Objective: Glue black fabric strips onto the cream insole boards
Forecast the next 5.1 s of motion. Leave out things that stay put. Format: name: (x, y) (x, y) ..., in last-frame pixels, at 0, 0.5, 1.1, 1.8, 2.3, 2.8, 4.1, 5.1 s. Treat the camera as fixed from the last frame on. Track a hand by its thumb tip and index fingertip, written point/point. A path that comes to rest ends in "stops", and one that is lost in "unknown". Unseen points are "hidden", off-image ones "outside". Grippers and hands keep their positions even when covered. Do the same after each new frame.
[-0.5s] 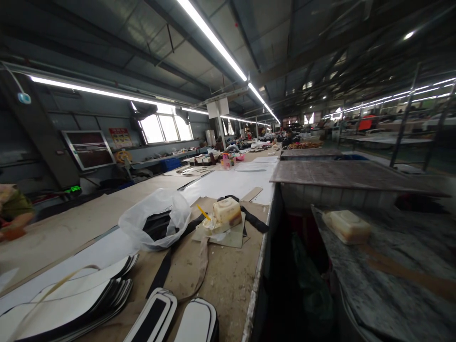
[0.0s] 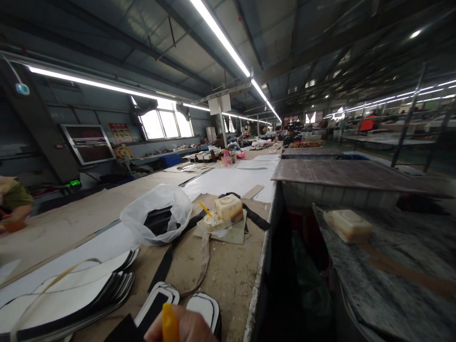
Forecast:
yellow glue brush: hidden outside outside outside (196, 312) (199, 309) (208, 304) outside
cream insole board: (202, 312) (202, 312) (202, 312) (202, 312) (202, 312) (202, 312) outside outside

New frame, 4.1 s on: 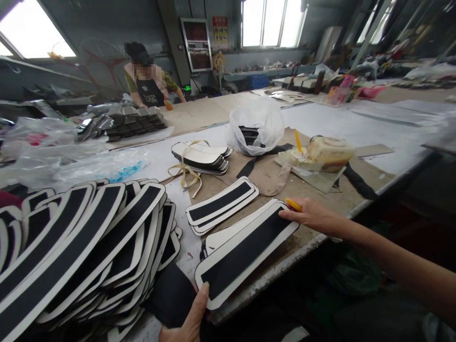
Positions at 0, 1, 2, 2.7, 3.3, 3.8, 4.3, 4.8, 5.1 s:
yellow glue brush: (298, 208) (332, 251) (311, 227) (259, 173) (293, 193) (245, 238) (284, 217) (285, 234) (279, 247)
bunch of black fabric strips: (172, 296) (182, 312) (177, 284) (168, 217) (179, 255) (179, 266) stops
cream insole board: (247, 253) (266, 268) (253, 249) (225, 200) stops
black fabric strip: (247, 253) (266, 264) (254, 249) (225, 201) stops
left hand: (203, 281)/(194, 282) (204, 296)/(195, 279) (199, 269)/(195, 263) (188, 212)/(189, 225) (209, 250)/(203, 251) (210, 261)/(206, 258) (211, 262)/(208, 259) (210, 267)/(210, 261) (212, 272)/(213, 264)
right hand: (279, 209)/(293, 216) (304, 234)/(297, 231) (283, 214)/(292, 223) (246, 178)/(257, 180) (298, 174)/(280, 193) (238, 230)/(244, 232) (277, 214)/(278, 215) (278, 232)/(273, 233) (269, 249)/(264, 248)

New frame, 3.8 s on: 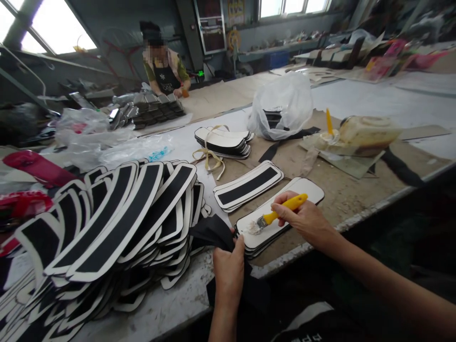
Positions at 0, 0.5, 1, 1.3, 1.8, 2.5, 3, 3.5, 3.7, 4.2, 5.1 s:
yellow glue brush: (278, 213) (319, 195) (320, 210) (315, 222) (295, 219) (342, 146) (323, 167) (337, 169) (356, 165) (341, 208) (327, 198)
bunch of black fabric strips: (214, 235) (213, 236) (215, 235) (213, 237) (216, 237) hidden hidden (221, 247) (221, 248) (214, 245) (213, 243)
cream insole board: (278, 213) (278, 213) (278, 213) (278, 213) (278, 213) (301, 178) (293, 177) (293, 175) (303, 182) (276, 221) (272, 220)
left hand: (241, 233)/(236, 231) (242, 234)/(237, 232) (242, 237)/(240, 234) (244, 241)/(243, 236) (244, 236)/(239, 236) unknown
right hand: (272, 204)/(275, 208) (311, 192)/(311, 193) (312, 209)/(306, 209) (303, 223)/(297, 222) (296, 213)/(294, 218) (329, 149)/(332, 156) (306, 162)/(305, 163) (311, 158)/(317, 164) (329, 151)/(340, 162) (311, 197)/(320, 205) (314, 197)/(304, 189)

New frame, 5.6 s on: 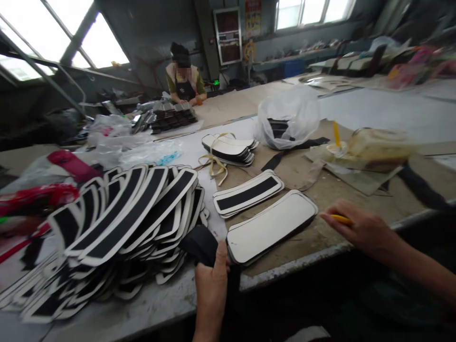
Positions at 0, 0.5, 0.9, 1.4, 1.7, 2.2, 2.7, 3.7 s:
yellow glue brush: (342, 220) (259, 260) (264, 261) (273, 255) (300, 254) (271, 226) (248, 229) (297, 206)
bunch of black fabric strips: (202, 246) (217, 280) (224, 276) (229, 275) (241, 287) (201, 263) (209, 247) (209, 245)
black fabric strip: hidden hidden hidden (250, 255) (277, 257) (280, 243) (264, 238) (266, 229)
left hand: (224, 243)/(228, 267) (246, 282)/(254, 296) (251, 281)/(256, 285) (254, 280)/(258, 278) (268, 296)/(273, 304) (228, 259)/(224, 263) (233, 247)/(230, 251) (235, 245)/(231, 252)
right hand: (325, 219)/(330, 223) (236, 280)/(245, 277) (244, 260)/(257, 275) (253, 250)/(264, 263) (280, 221)/(279, 227) (258, 238)/(278, 239) (242, 239)/(252, 243) (285, 215)/(295, 219)

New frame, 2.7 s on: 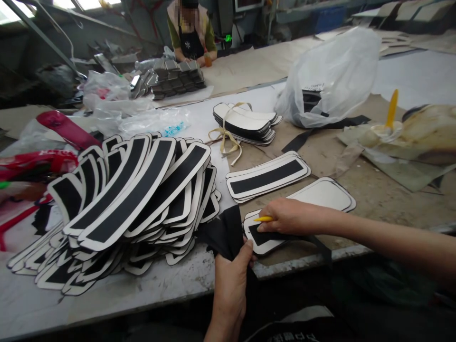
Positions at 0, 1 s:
yellow glue brush: (269, 219) (334, 199)
black fabric strip: (289, 232) (291, 222)
right hand: (262, 230)/(273, 234) (317, 208)/(327, 213)

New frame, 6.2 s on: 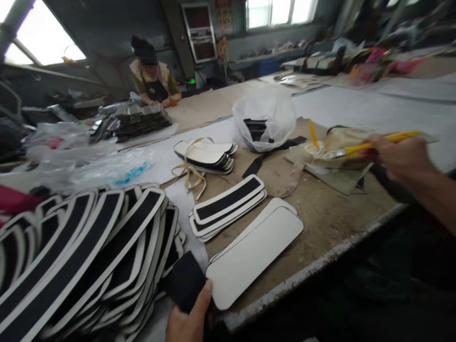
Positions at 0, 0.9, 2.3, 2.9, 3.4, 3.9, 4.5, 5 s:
yellow glue brush: (367, 146) (299, 235) (233, 334) (261, 304) (290, 251) (235, 263) (270, 252) (309, 212)
bunch of black fabric strips: hidden (183, 290) outside (204, 341) outside (187, 297) (192, 289) (190, 291)
black fabric strip: hidden hidden hidden (227, 307) (287, 279) (255, 274) (252, 271) (251, 256)
right hand: (367, 135)/(361, 140) (293, 234)/(292, 232) outside (233, 296)/(249, 319) (263, 266)/(282, 268) (227, 272)/(234, 272) (255, 267)/(260, 263) (278, 217)/(284, 215)

